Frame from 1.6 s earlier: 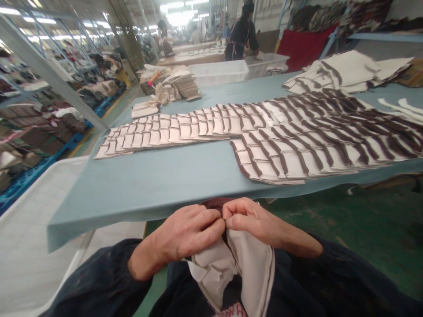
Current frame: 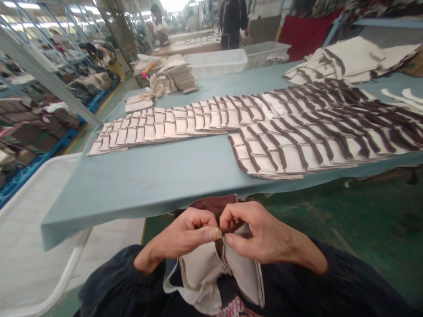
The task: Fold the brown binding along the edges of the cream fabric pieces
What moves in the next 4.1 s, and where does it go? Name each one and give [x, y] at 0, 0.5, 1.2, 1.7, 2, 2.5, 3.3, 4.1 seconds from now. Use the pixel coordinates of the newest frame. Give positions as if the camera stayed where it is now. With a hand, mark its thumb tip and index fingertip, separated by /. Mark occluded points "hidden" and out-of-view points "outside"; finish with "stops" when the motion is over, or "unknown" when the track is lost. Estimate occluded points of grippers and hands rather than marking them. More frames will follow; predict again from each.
cream fabric piece with brown lining: [219, 255] [216, 257] [217, 261] [216, 258] [214, 253] stops
left hand: [222, 232]/[206, 241] [214, 235]/[202, 242] [211, 242]/[206, 248] [213, 239]/[210, 250] [214, 229]/[211, 240] [215, 225]/[207, 232] [222, 235]/[209, 248] [215, 235]/[201, 247]
right hand: [229, 237]/[227, 237] [225, 234]/[223, 237] [223, 228]/[225, 235] [223, 232]/[225, 235] [222, 221]/[227, 231] [225, 214]/[226, 226] [230, 221]/[222, 222] [222, 226]/[218, 232]

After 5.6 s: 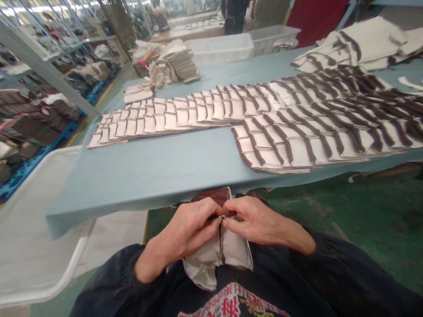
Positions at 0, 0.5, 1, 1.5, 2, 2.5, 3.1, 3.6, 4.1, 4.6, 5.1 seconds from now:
cream fabric piece with brown lining: [218, 241] [219, 242] [222, 245] [223, 245] [222, 246] [220, 245] [218, 250] [219, 245] [217, 246] [224, 255] [225, 254]
left hand: [218, 220]/[218, 224] [219, 225]/[222, 230] [219, 233]/[226, 231] [221, 232]/[228, 227] [223, 227]/[223, 226] [225, 226]/[221, 233] [228, 242]/[216, 247] [231, 248]/[220, 253] [226, 253]/[219, 260] [251, 272]/[226, 270] [240, 240]/[218, 246]
right hand: [228, 220]/[232, 226] [230, 225]/[234, 230] [231, 230]/[234, 234] [230, 221]/[236, 229] [228, 224]/[231, 232] [229, 224]/[229, 232] [230, 235]/[231, 244] [235, 238]/[237, 249] [236, 247]/[236, 256] [242, 256]/[256, 269] [229, 234]/[252, 246]

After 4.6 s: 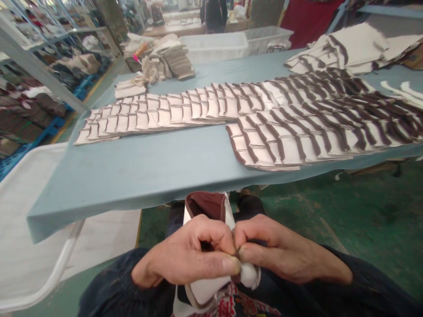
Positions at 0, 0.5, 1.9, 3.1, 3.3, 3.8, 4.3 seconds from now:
cream fabric piece with brown lining: [215, 251] [217, 250] [216, 246] [225, 226] [230, 228] stops
left hand: [242, 266]/[218, 266] [232, 236]/[211, 242] [236, 228]/[210, 231] [257, 230]/[238, 241] [258, 207]/[238, 219] [250, 228]/[238, 229] [239, 225]/[232, 232]
right hand: [233, 251]/[247, 264] [221, 230]/[244, 241] [227, 214]/[244, 233] [252, 188]/[246, 215] [253, 178]/[246, 200] [239, 187]/[240, 205] [239, 190]/[241, 206]

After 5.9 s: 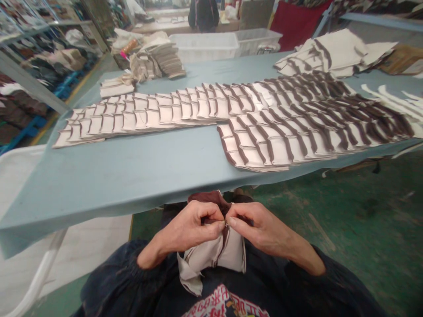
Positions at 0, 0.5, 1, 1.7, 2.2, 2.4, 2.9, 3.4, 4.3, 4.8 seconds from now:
cream fabric piece with brown lining: [214, 243] [213, 244] [213, 249] [212, 239] [211, 238] [210, 239] [210, 238] [213, 230] [211, 232] [209, 232]
left hand: [222, 227]/[215, 232] [219, 226]/[213, 233] [213, 227]/[209, 232] [218, 209]/[215, 216] [216, 216]/[211, 222] [214, 217]/[209, 222] [215, 211]/[210, 215] [215, 206]/[211, 209] [210, 208]/[208, 208] [208, 209]/[205, 211]
right hand: [229, 219]/[233, 233] [227, 223]/[231, 233] [229, 223]/[231, 231] [227, 209]/[228, 214] [223, 215]/[223, 220] [224, 217]/[224, 221] [225, 214]/[223, 216] [226, 212]/[220, 208] [220, 217]/[215, 214] [218, 219]/[211, 214]

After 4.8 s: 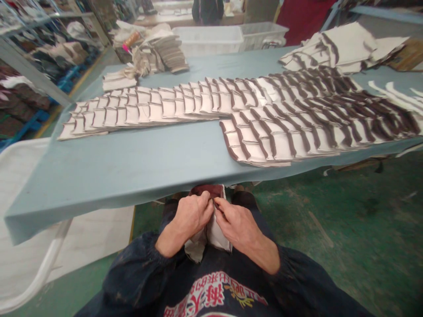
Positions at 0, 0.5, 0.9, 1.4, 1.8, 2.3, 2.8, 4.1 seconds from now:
cream fabric piece with brown lining: [210, 224] [209, 224] [209, 223] [210, 224] [210, 226] [211, 228] [214, 214] [209, 219]
left hand: [209, 201]/[206, 204] [208, 202]/[206, 209] [210, 204]/[208, 209] [210, 206]/[209, 210] [210, 210]/[209, 211] [213, 214]/[213, 211] [219, 211]/[219, 217] [213, 223]/[202, 235]
right hand: [219, 211]/[213, 207] [218, 212]/[209, 202] [219, 211]/[209, 201] [218, 213]/[209, 202] [217, 214]/[208, 204] [219, 215]/[210, 210] [220, 219]/[211, 213] [217, 217]/[217, 223]

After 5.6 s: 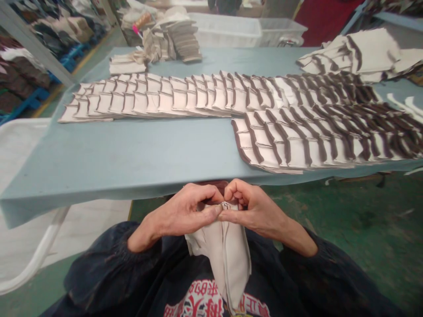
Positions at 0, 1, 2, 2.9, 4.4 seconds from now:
cream fabric piece with brown lining: [222, 240] [225, 248] stops
left hand: [219, 208]/[219, 213] [235, 220]/[223, 220] [221, 211]/[221, 217] [220, 208]/[223, 211] [217, 216]/[217, 221]
right hand: [214, 216]/[229, 204] [229, 214]/[232, 214] [227, 210]/[232, 214] [225, 206]/[230, 212] [228, 214]/[232, 219]

